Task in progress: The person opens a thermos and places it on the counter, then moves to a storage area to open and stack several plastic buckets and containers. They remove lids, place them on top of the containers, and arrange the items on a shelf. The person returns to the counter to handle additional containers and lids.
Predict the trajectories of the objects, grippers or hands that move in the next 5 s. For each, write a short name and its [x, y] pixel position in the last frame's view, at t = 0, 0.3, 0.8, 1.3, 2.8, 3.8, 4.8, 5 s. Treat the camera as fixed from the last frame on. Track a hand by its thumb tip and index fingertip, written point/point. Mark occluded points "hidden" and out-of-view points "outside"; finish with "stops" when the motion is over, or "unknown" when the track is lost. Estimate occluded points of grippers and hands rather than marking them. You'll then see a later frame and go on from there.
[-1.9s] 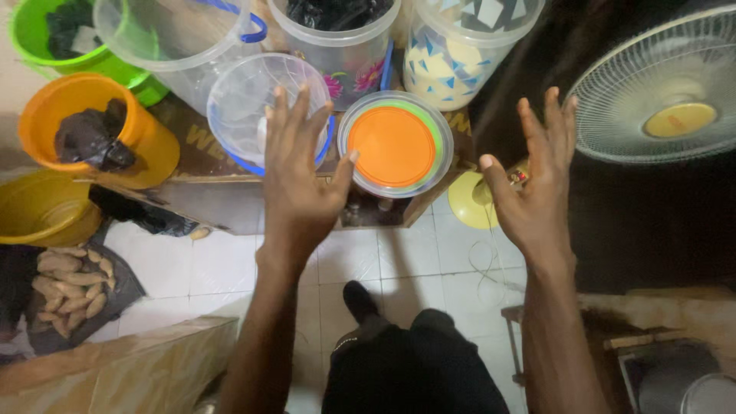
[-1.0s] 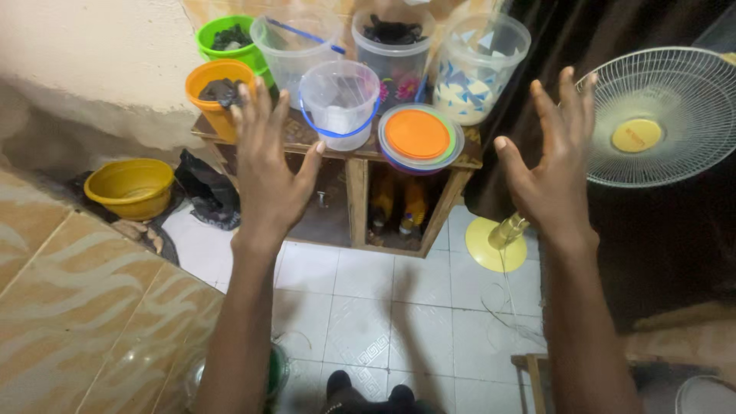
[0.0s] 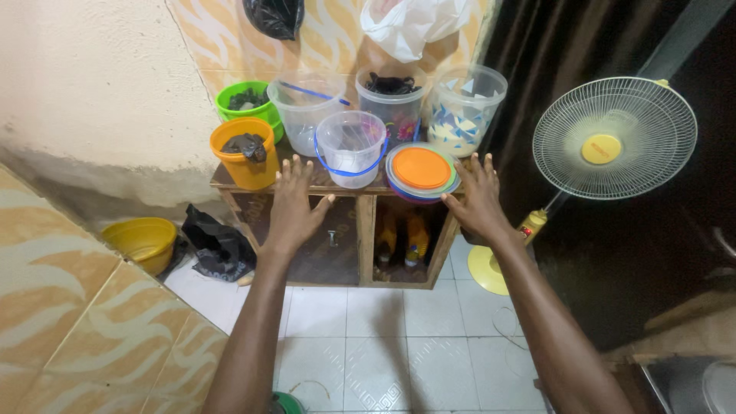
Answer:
left hand: [331, 197]/[307, 162] [337, 197]/[316, 161] [348, 211]/[330, 178] [343, 204]/[327, 184] outside outside outside outside
right hand: [443, 197]/[457, 161] [444, 197]/[458, 160] [439, 207]/[451, 180] [452, 175]/[449, 160] outside outside outside outside

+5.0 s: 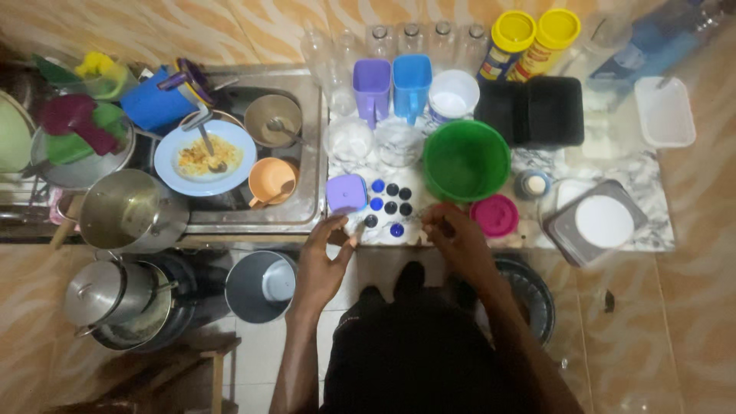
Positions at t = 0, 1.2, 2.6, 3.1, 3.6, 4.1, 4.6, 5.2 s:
large translucent round lid: [567, 207] [567, 207] [567, 207] [590, 246] [605, 244] [608, 238] [600, 232] [592, 225]
small white round lid: [604, 221] [604, 221] [605, 221] [598, 219] [594, 209] stops
grey rectangular lid: [593, 223] [593, 223] [610, 230] [611, 232] [617, 220] [611, 217] [605, 212] [602, 212]
left hand: [355, 242]/[347, 217] [439, 196]/[447, 151] [603, 232]/[589, 206] [607, 250]/[594, 202] [621, 246]/[593, 184] [616, 239]/[596, 179] [620, 229]/[600, 181] [628, 225]/[595, 189]
right hand: [428, 228]/[429, 220] [489, 205]/[513, 179] [626, 250]/[624, 241] [625, 250]/[619, 247] [639, 244]/[647, 250] [647, 241]/[673, 241] [626, 214]/[641, 233] [622, 211]/[617, 212]

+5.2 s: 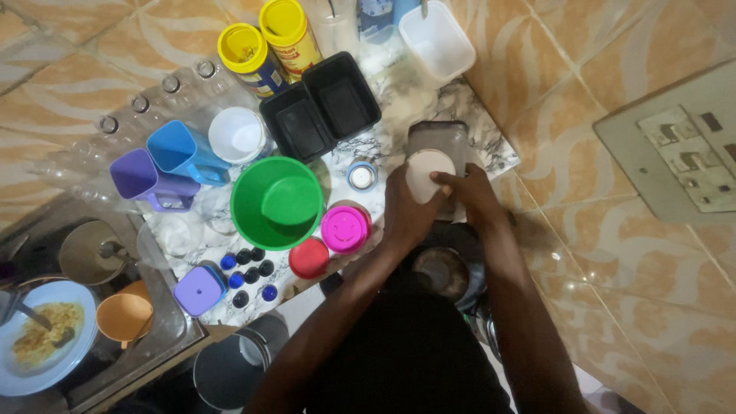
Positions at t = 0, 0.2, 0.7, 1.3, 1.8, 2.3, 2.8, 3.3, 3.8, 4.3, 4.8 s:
large translucent round lid: [433, 187] [429, 186] [436, 203] [372, 224] [344, 235] [266, 220] [277, 202] [279, 203] [279, 204] [281, 203] [275, 204]
small white round lid: [430, 175] [451, 173] [491, 168] [429, 180] [425, 177] stops
grey rectangular lid: [437, 168] [456, 168] [495, 162] [434, 171] [429, 168] stops
left hand: [442, 190]/[403, 164] [424, 177]/[395, 162] [404, 197]/[401, 180] [316, 223]/[315, 192] [284, 257]/[274, 217] [183, 273]/[213, 271] [242, 236]/[223, 240] [240, 232]/[228, 223] [227, 172]/[220, 180] [230, 166]/[224, 183] [223, 169]/[210, 169]
right hand: [436, 173]/[442, 168] [459, 171]/[466, 165] [504, 168]/[504, 158] [432, 179]/[436, 169] [418, 188]/[434, 148] [281, 223]/[283, 201] [279, 183]/[304, 173] [253, 178]/[263, 159] [244, 179]/[258, 159] [242, 177]/[259, 157] [243, 170]/[257, 152]

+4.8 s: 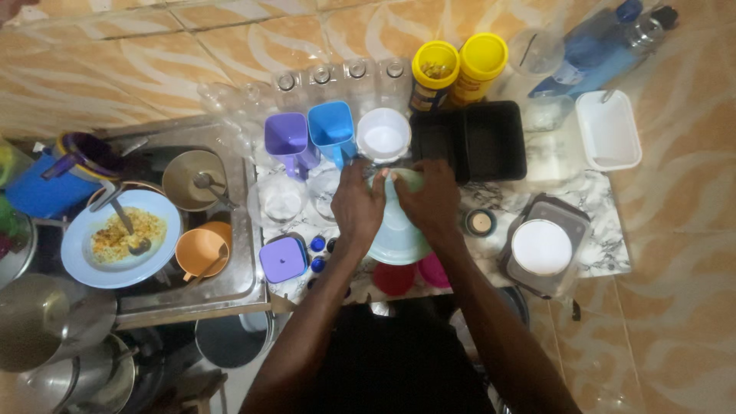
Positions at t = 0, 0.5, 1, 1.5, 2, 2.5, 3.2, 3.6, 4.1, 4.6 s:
left hand: [386, 172]/[367, 164] [379, 207]/[355, 206] [396, 172]/[375, 174] [393, 170]/[373, 171] [382, 177]/[361, 181] [370, 201]/[357, 206] [367, 222]/[360, 220] [380, 233]/[355, 220] [377, 234]/[361, 221] [426, 226]/[417, 205]
right hand: [396, 178]/[415, 167] [428, 194]/[450, 193] [413, 177]/[428, 183] [411, 171]/[421, 177] [401, 176]/[415, 174] [431, 217]/[452, 201] [442, 218]/[453, 191] [449, 210]/[459, 191] [439, 209]/[454, 183] [491, 232]/[498, 215]

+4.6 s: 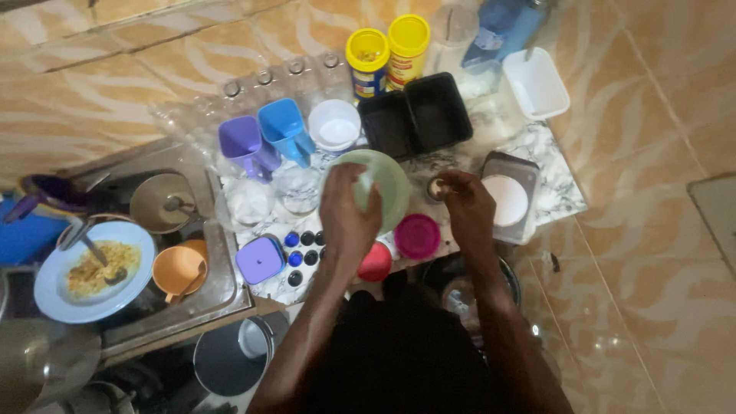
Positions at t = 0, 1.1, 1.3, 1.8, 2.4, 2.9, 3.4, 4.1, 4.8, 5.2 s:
small white round lid: [504, 200] [503, 185] [508, 197] [509, 215] [509, 229] [508, 228] [493, 211] [493, 200] stops
grey rectangular lid: [506, 197] [513, 201] [510, 203] [517, 217] [522, 226] [516, 228] [504, 207] [494, 201] stops
clear round lid: hidden hidden hidden hidden [527, 249] [528, 253] [562, 223] [563, 220] [506, 183] [413, 216]
smaller clear round lid: hidden hidden hidden hidden hidden hidden [561, 226] [562, 222] [506, 185] [413, 218]
left hand: [374, 186]/[361, 168] [513, 217]/[503, 181] [524, 213]/[508, 191] [513, 216]/[503, 186] [515, 232]/[510, 212] [513, 229]/[521, 216] [497, 212]/[504, 202] [502, 205]/[473, 177] [520, 212]/[478, 150] [443, 253]/[387, 185]
right hand: [443, 188]/[446, 172] [527, 216]/[538, 208] [533, 215]/[535, 210] [541, 215]/[524, 213] [559, 228]/[532, 216] [556, 240]/[533, 226] [572, 240]/[565, 229] [583, 232]/[571, 237] [535, 186]/[508, 184] [442, 209]/[431, 213]

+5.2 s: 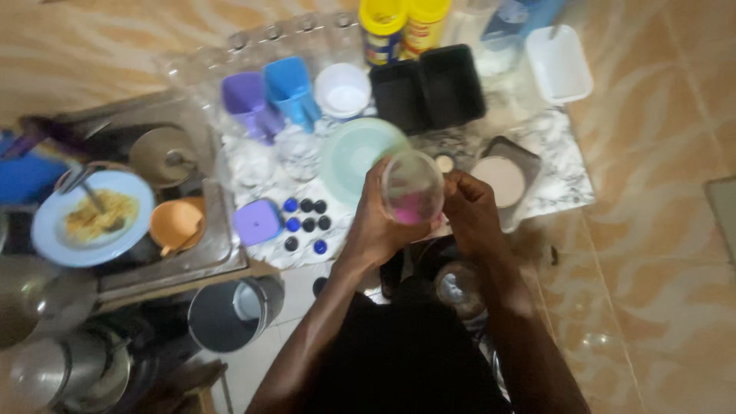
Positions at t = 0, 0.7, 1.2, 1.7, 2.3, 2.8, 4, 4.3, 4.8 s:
clear round lid: [413, 187] [268, 281] [264, 265] [420, 203] [592, 233] [530, 183] [194, 229] [194, 219] [208, 182]
smaller clear round lid: [413, 190] [270, 280] [267, 265] [423, 205] [591, 235] [529, 185] [197, 231] [196, 220] [211, 184]
left hand: [440, 227]/[390, 153] [273, 322]/[261, 256] [278, 303]/[260, 234] [437, 248]/[408, 164] [522, 219]/[523, 147] [489, 189]/[497, 145] [163, 221]/[193, 220] [164, 208]/[195, 209] [178, 184]/[205, 177]
right hand: [444, 183]/[432, 187] [287, 266]/[282, 269] [289, 273]/[287, 269] [477, 212]/[470, 203] [620, 256]/[614, 252] [566, 198]/[556, 190] [280, 187]/[279, 172] [260, 196]/[261, 190] [240, 226]/[228, 220]

